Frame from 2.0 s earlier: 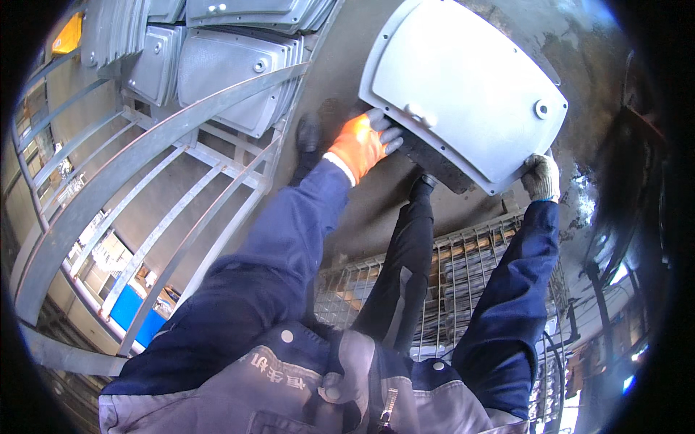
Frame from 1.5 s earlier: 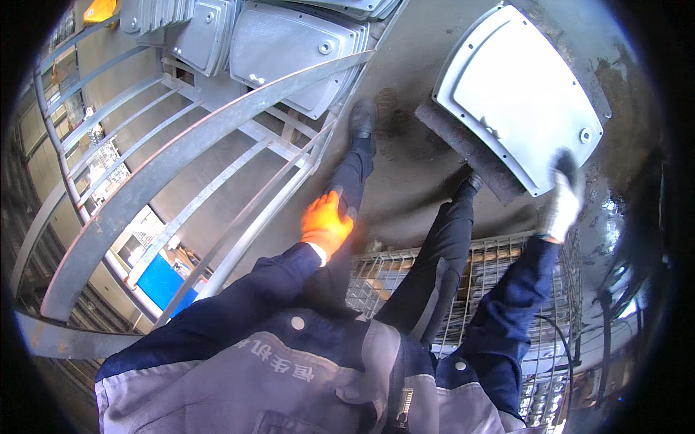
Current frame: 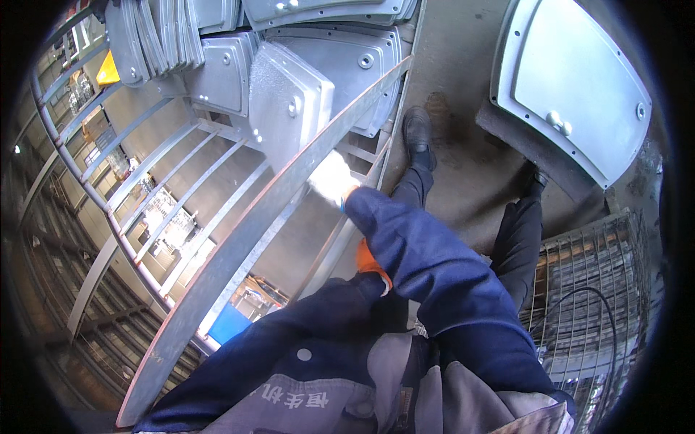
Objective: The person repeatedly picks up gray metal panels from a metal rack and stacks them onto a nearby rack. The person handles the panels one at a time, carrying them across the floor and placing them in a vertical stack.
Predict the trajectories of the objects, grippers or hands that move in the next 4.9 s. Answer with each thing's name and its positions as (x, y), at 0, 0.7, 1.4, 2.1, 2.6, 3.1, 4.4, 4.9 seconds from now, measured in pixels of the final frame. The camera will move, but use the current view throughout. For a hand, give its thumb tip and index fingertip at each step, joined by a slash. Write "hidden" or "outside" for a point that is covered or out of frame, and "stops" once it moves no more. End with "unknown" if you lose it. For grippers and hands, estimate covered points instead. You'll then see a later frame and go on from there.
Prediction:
gray metal panel: (286, 109) (419, 196) (597, 126) (585, 97) stops
gray metal panel: (342, 63) (342, 63) (342, 63) (342, 63) (342, 63) (319, 81) (422, 278) (595, 259)
left hand: (403, 248)/(397, 237) (411, 250)/(400, 238) (419, 237)/(403, 223) (407, 236)/(399, 223) (396, 248)/(388, 234) (392, 244)/(385, 228) (408, 239)/(393, 220) (437, 125)/(463, 117)
right hand: (296, 171)/(304, 164) (432, 272)/(428, 246) (634, 245)/(633, 220) (441, 155)/(447, 125) (365, 106)/(394, 89) (353, 101)/(365, 84) (421, 276)/(421, 266) (593, 356)/(614, 293)

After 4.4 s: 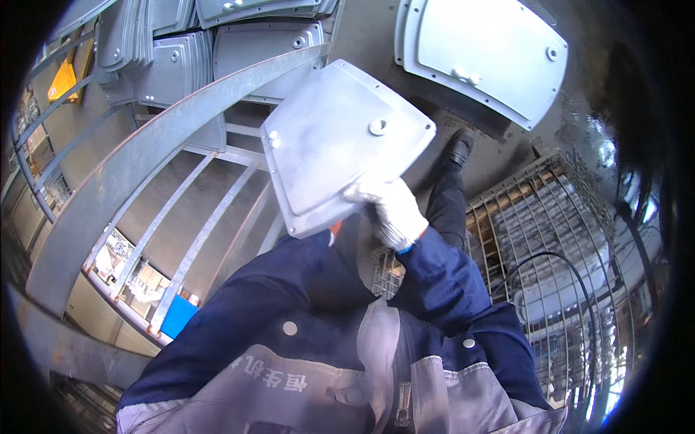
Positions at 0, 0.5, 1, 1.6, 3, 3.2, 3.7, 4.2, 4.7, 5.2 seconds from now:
gray metal panel: (342, 143) (504, 129) (486, 49) (487, 63) stops
gray metal panel: (261, 52) (261, 52) (261, 52) (261, 52) (259, 58) (253, 71) (250, 101) (272, 135) (326, 126) (481, 127)
left hand: (342, 205)/(326, 191) (348, 75)/(372, 74) (387, 45)/(383, 44) (336, 198)/(318, 185) (322, 201)/(313, 188) (317, 207)/(311, 192) (323, 205)/(313, 197) (326, 210)/(316, 200) (344, 194)/(332, 184) (306, 121)/(331, 93)
right hand: (353, 195)/(351, 187) (560, 232)/(553, 178) (552, 112)/(553, 95) (344, 123)/(346, 104) (273, 101)/(278, 103) (261, 123)/(265, 124) (248, 146)/(249, 147) (258, 176)/(259, 175) (324, 181)/(315, 181) (550, 266)/(533, 216)

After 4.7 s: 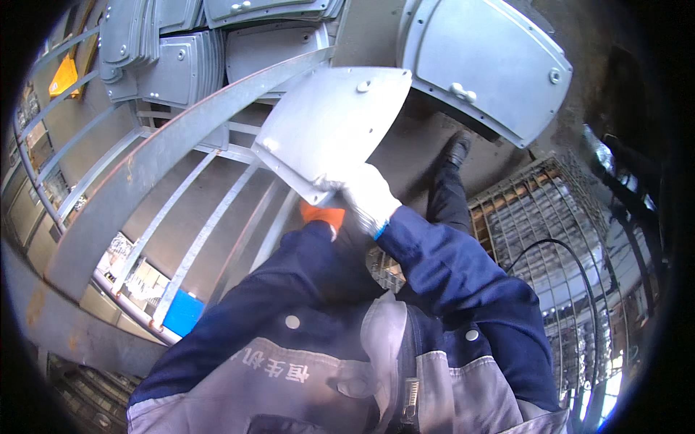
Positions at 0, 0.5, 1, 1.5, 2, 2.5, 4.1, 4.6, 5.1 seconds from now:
gray metal panel: (331, 128) (475, 132) (490, 70) (491, 74) (491, 74) (491, 74) (491, 74) (491, 74) hidden
gray metal panel: (271, 52) (271, 52) (271, 52) (271, 52) (271, 52) (272, 60) (325, 137) (397, 190) (519, 99)
left hand: (344, 192)/(332, 183) (312, 122)/(335, 96) (378, 34)/(402, 37) (394, 86)/(391, 74) (336, 218)/(315, 204) (319, 214)/(305, 200) (316, 213)/(322, 198) (337, 207)/(322, 196) (339, 209)/(323, 197)
right hand: (328, 179)/(320, 179) (540, 261)/(525, 215) (540, 149)/(536, 133) (513, 149)/(526, 137) (363, 144)/(373, 119) (308, 94)/(299, 98) (328, 209)/(323, 192) (441, 300)/(425, 254) (539, 219)/(535, 181)

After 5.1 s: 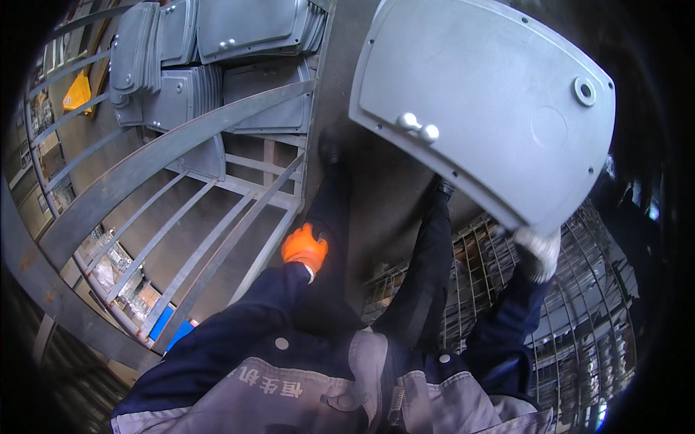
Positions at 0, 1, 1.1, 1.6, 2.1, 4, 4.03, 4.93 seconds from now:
gray metal panel: (483, 109) (459, 95) stops
gray metal panel: (264, 92) (264, 92) (264, 92) (264, 92) (254, 92) (250, 107) (249, 108) (250, 122)
left hand: (321, 240)/(307, 227) (317, 236)/(305, 225) (317, 235)/(306, 225) (304, 236)/(297, 223) (304, 237)/(295, 224) (298, 227)/(292, 215) (299, 227)/(292, 216) (313, 233)/(303, 221)
right hand: (518, 237)/(515, 197) (380, 195)/(382, 186) (334, 181)/(338, 165) (283, 118)/(294, 108) (289, 101)/(302, 100) (280, 122)/(289, 119) (277, 128)/(285, 125) (289, 160)/(286, 158)

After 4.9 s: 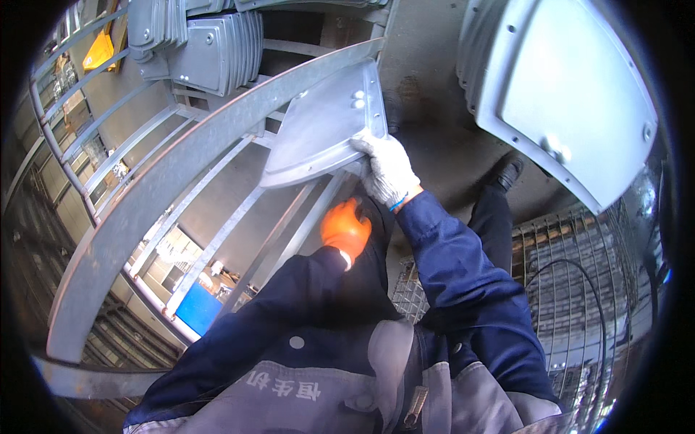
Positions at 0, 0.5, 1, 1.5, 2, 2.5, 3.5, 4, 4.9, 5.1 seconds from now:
gray metal panel: (326, 125) (440, 353) (492, 428) (650, 226) (607, 128) hidden hidden hidden hidden hidden
stack of gray metal panels: hidden hidden hidden hidden hidden (537, 108) (540, 122) (544, 127) (552, 143) (569, 156)
left hand: (365, 216)/(354, 200) (324, 209)/(344, 197) (335, 268)/(368, 246) (471, 141)/(482, 137) (411, 14)/outside (431, 33)/(435, 37) (467, 40)/(468, 47) (458, 24)/(474, 33) (471, 28)/(490, 45) (452, 22)/(473, 41)
right hand: (351, 140)/(347, 135) (458, 247)/(448, 226) (544, 331)/(539, 311) (642, 177)/(639, 153) (627, 143)/(638, 146) (607, 140)/(590, 134) (597, 153)/(586, 143) (596, 150)/(585, 141) (612, 164)/(597, 154) (640, 179)/(618, 169)

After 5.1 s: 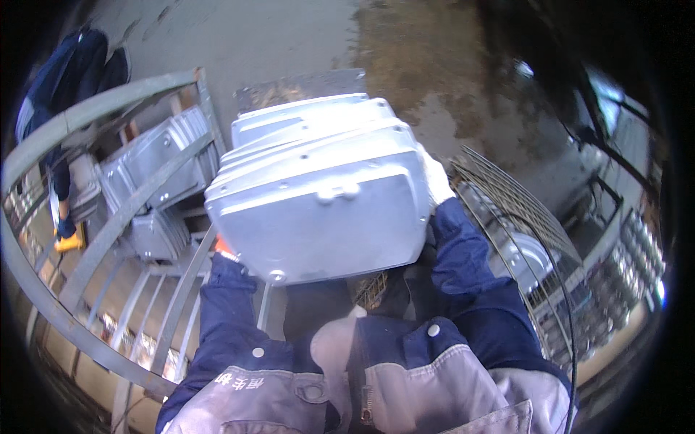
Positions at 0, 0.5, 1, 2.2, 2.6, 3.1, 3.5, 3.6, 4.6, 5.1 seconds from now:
stack of gray metal panels: (320, 204) (289, 239) (363, 104) hidden hidden hidden hidden hidden hidden hidden
left hand: (224, 194)/(240, 191) (163, 259)/(181, 248) (106, 261)/(137, 234) unknown
right hand: (417, 143)/(400, 153) (453, 139)/(420, 149) (543, 9)/(506, 7) unknown

